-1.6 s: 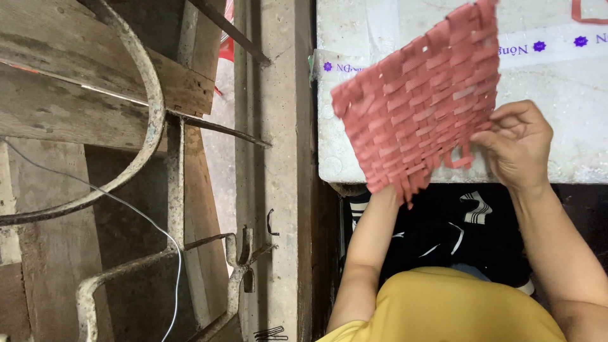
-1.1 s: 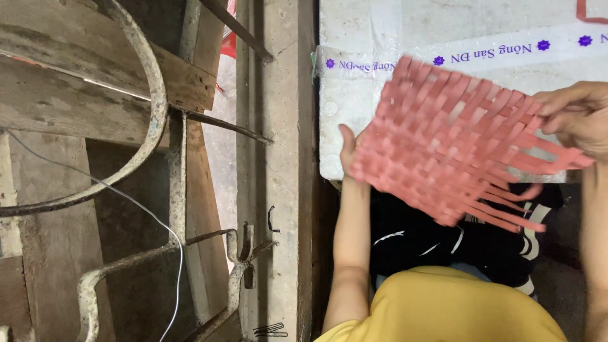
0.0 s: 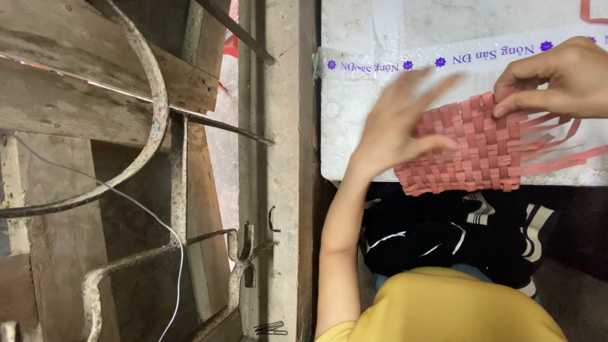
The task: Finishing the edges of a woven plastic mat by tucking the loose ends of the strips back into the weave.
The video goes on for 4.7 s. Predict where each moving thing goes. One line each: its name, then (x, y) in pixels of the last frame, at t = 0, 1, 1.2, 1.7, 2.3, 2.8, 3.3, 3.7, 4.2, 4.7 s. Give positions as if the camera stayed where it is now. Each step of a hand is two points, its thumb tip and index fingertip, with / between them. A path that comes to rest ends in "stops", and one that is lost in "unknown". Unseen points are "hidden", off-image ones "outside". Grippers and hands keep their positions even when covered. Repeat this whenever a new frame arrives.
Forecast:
pink woven plastic mat: (462, 145) (452, 137) (449, 137) (454, 139) (455, 138) (451, 138) (457, 140) (471, 142) (470, 128) (465, 85)
left hand: (459, 152)/(460, 78) (459, 112)/(471, 71) (459, 112)/(469, 75) (460, 113)/(469, 75) (456, 108)/(467, 74) (460, 109)/(472, 77) (466, 116)/(473, 83) (467, 106)/(472, 78) (445, 98)/(448, 70) (469, 119)/(467, 111)
right hand: (496, 113)/(500, 107) (510, 87)/(489, 85) (492, 97)/(489, 95) (484, 93)/(496, 87) (510, 95)/(504, 86) (478, 106)/(496, 96) (491, 96)/(488, 83) (488, 90)/(491, 44) (503, 77)/(506, 39) (568, 160)/(556, 86)

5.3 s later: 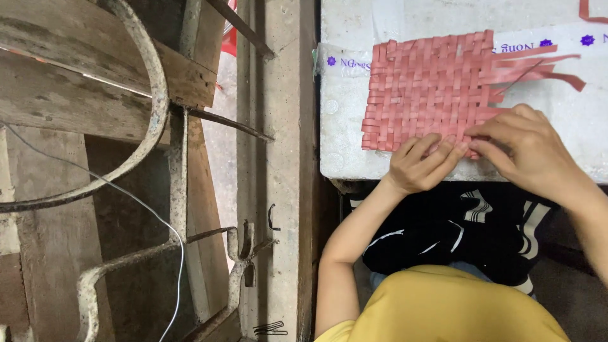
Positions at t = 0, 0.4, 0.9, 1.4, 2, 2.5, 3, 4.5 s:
pink woven plastic mat: (429, 93) (427, 99) (429, 104) (424, 94) (409, 97) (402, 96) (400, 98) (394, 101)
left hand: (460, 147)/(463, 147) (448, 167)/(446, 156) (441, 145)/(454, 142) (448, 153)/(451, 140) (452, 148)/(432, 127) (441, 142)/(421, 119) (441, 144)/(420, 126) (439, 139)/(406, 117)
right hand: (471, 147)/(469, 135) (480, 141)/(480, 139) (477, 150)/(474, 148) (481, 143)/(476, 148) (465, 144)/(462, 140) (460, 152)/(461, 140) (459, 151)/(458, 143) (458, 160)/(458, 144)

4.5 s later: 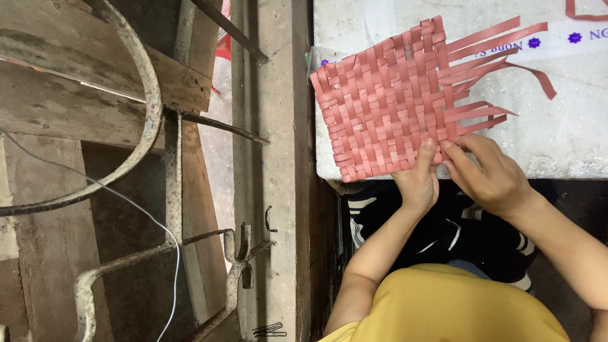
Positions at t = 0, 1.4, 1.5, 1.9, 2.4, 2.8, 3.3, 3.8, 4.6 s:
pink woven plastic mat: (386, 103) (393, 112) (399, 116) (390, 95) (392, 98) (406, 95) (407, 95) (397, 88) (394, 91)
left hand: (431, 139)/(398, 119) (433, 145)/(428, 136) (432, 146)/(426, 133) (438, 140)/(422, 120) (435, 147)/(402, 118) (444, 149)/(430, 130) (438, 141)/(419, 126) (436, 135)/(412, 115) (434, 137)/(405, 113)
right hand: (449, 160)/(448, 143) (448, 154)/(442, 142) (445, 151)/(442, 141) (449, 148)/(447, 131) (497, 132)/(543, 112) (461, 143)/(463, 125) (458, 139)/(462, 124) (463, 128)/(468, 134) (439, 161)/(452, 127)

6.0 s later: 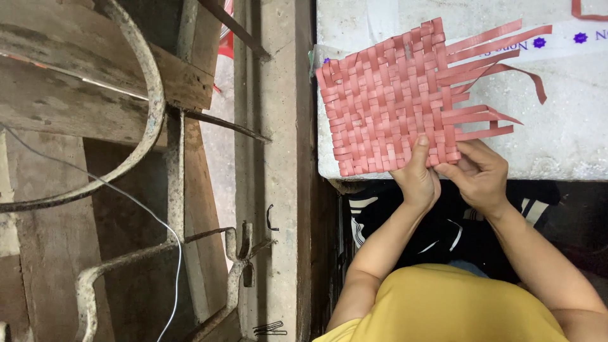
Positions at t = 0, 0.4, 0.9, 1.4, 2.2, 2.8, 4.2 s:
left hand: (422, 137)/(386, 121) (417, 137)/(379, 123) (423, 139)/(386, 121) (430, 138)/(391, 113) (426, 138)/(385, 118) (427, 137)/(389, 116) (429, 138)/(400, 117)
right hand: (437, 164)/(444, 140) (432, 160)/(440, 142) (438, 161)/(445, 149) (451, 155)/(463, 133) (484, 139)/(495, 142) (479, 146)/(472, 142) (457, 135)/(449, 139)

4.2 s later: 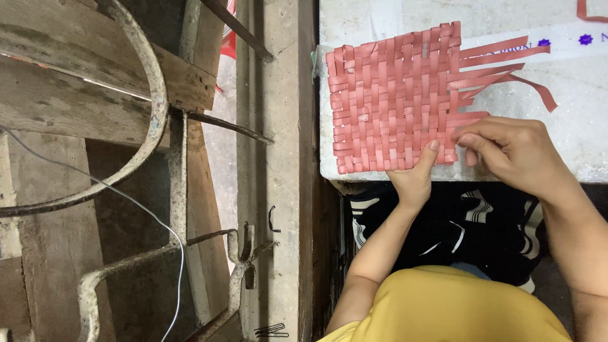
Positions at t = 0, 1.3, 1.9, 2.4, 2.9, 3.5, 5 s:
pink woven plastic mat: (395, 100) (410, 94) (398, 100) (408, 104) (400, 95) (384, 92) (414, 100)
left hand: (434, 140)/(404, 119) (444, 146)/(427, 126) (438, 144)/(416, 125) (430, 144)/(405, 126) (423, 139)/(396, 118) (429, 141)/(396, 114) (445, 148)/(442, 150)
right hand: (462, 137)/(454, 141) (459, 149)/(460, 146) (446, 134)/(455, 138) (444, 136)/(461, 145) (456, 134)/(448, 133) (466, 140)/(467, 139) (468, 142)/(468, 150)

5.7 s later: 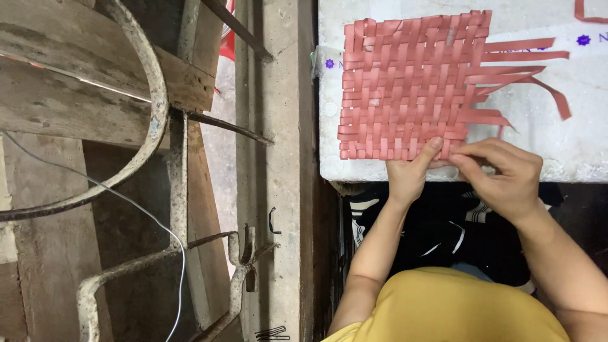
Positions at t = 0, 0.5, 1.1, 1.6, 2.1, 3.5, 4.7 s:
pink woven plastic mat: (412, 88) (428, 85) (430, 84) (419, 81) (425, 78) (426, 87) (400, 79)
left hand: (439, 141)/(427, 121) (441, 149)/(438, 138) (436, 150)/(436, 134) (430, 144)/(431, 131) (436, 144)/(439, 136) (434, 140)/(437, 126) (423, 133)/(421, 120)
right hand: (452, 154)/(456, 152) (440, 134)/(440, 136) (446, 142)/(444, 141) (441, 136)/(438, 128) (441, 138)/(449, 134) (438, 127)/(451, 120) (435, 118)/(429, 115)

